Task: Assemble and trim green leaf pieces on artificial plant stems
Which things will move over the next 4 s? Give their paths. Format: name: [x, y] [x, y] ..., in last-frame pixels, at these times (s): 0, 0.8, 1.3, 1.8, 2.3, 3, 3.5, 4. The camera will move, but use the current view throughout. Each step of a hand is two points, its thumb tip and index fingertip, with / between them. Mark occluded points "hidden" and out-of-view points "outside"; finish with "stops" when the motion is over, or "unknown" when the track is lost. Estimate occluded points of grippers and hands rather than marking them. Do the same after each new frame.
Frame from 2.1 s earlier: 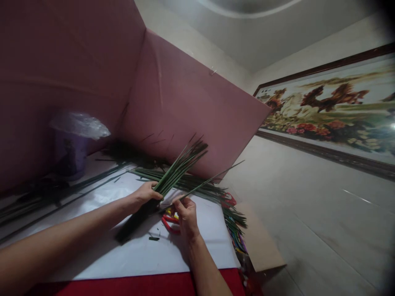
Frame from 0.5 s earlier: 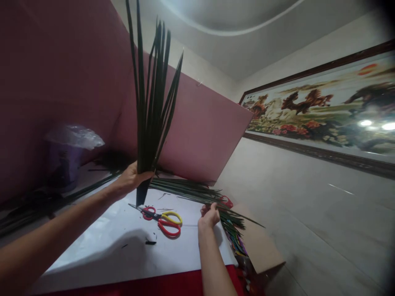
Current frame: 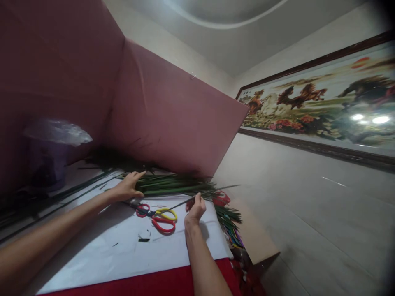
bundle of long green leaves: [170, 185] [148, 203] stops
single long green leaf: [205, 201] [177, 195] [173, 192] [166, 198] [165, 196] [164, 197] [161, 201] [162, 212]
left hand: [143, 192]/[148, 174] [166, 213]/[161, 220] [166, 211]/[160, 212] [156, 212]/[152, 219] [156, 212]/[152, 223] [155, 212]/[152, 219] [156, 211]/[152, 221] [157, 216]/[150, 224]

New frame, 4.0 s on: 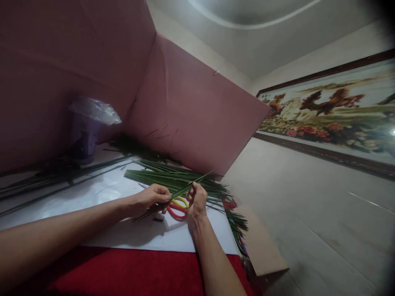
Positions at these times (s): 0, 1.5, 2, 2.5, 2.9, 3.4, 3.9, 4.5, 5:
single long green leaf: [177, 195] [180, 198] [180, 205] [175, 188] [171, 183] [162, 189] [158, 193] [169, 217] [166, 210]
left hand: [174, 197]/[167, 203] [176, 202]/[168, 209] [166, 208]/[159, 212] [165, 196]/[160, 200] [173, 194]/[165, 201] [169, 185]/[163, 190] [157, 169]/[154, 175] [149, 165]/[144, 168] [140, 155]/[140, 161]
right hand: [194, 182]/[193, 186] [207, 183]/[205, 182] unknown

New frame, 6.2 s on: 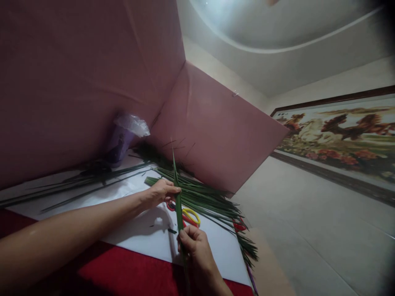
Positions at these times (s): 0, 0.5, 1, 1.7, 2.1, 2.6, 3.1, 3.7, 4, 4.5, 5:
single long green leaf: [180, 218] [183, 242] [191, 244] [183, 227] [182, 224] [181, 225] [176, 223] [177, 228] [178, 230] stops
left hand: [184, 190]/[176, 193] [172, 174]/[171, 177] [184, 189]/[182, 197] [188, 200]/[182, 204] [187, 201]/[179, 206] [189, 206]/[181, 215] [186, 204]/[181, 207] [190, 208]/[183, 209] [190, 211]/[183, 213] [187, 205]/[182, 208] [189, 214]/[182, 216]

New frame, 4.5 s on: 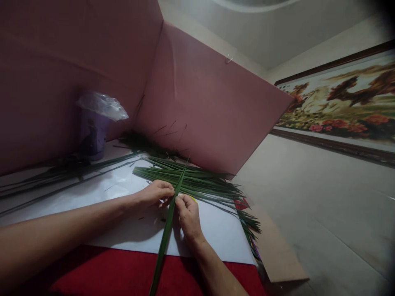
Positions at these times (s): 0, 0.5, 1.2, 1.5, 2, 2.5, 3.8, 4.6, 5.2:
left hand: [178, 193]/[173, 197] [180, 202]/[173, 205] [179, 203]/[171, 206] [178, 203]/[173, 208] [178, 201]/[173, 204] [179, 202]/[181, 208] [181, 203]/[173, 206] [175, 208]/[178, 208] [177, 207]/[177, 205]
right hand: [177, 197]/[174, 205] [180, 194]/[179, 204] [178, 193]/[177, 201] [178, 195]/[179, 202] [181, 193]/[180, 201] [182, 193]/[182, 200] stops

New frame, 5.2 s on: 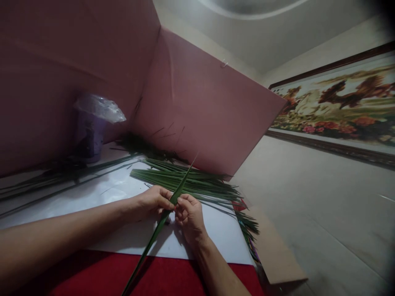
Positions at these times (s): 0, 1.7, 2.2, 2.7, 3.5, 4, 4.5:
single long green leaf: [162, 220] [119, 161] [93, 172] hidden hidden hidden hidden
left hand: [175, 208]/[175, 207] [131, 160]/[132, 162] [117, 158]/[121, 161] [162, 172]/[164, 173] [165, 169]/[163, 170] [168, 165]/[166, 166] [176, 171]/[180, 167]
right hand: [179, 199]/[180, 200] [187, 194]/[179, 202] [183, 195]/[178, 206] [178, 197]/[173, 205] [179, 195]/[173, 202] [179, 194]/[173, 201] [179, 193]/[173, 204]

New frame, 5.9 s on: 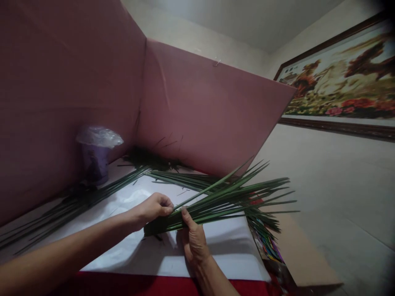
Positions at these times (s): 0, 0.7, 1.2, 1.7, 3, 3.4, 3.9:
bundle of long green leaves: [210, 207] [219, 210] [211, 207] [208, 209] [206, 211] [201, 211] [195, 207]
single long green leaf: [188, 201] [149, 166] [122, 170] hidden hidden hidden hidden
left hand: [175, 212]/[172, 214] [152, 178]/[148, 181] [115, 177]/[116, 178] [132, 194]/[134, 194] [150, 230]/[151, 234] [149, 222]/[152, 226] [176, 213]/[178, 214]
right hand: [184, 209]/[185, 203] [184, 210]/[185, 205] [182, 211]/[182, 207] [180, 212]/[181, 207] [175, 224]/[178, 217] [175, 222]/[175, 215] [170, 227]/[169, 215]

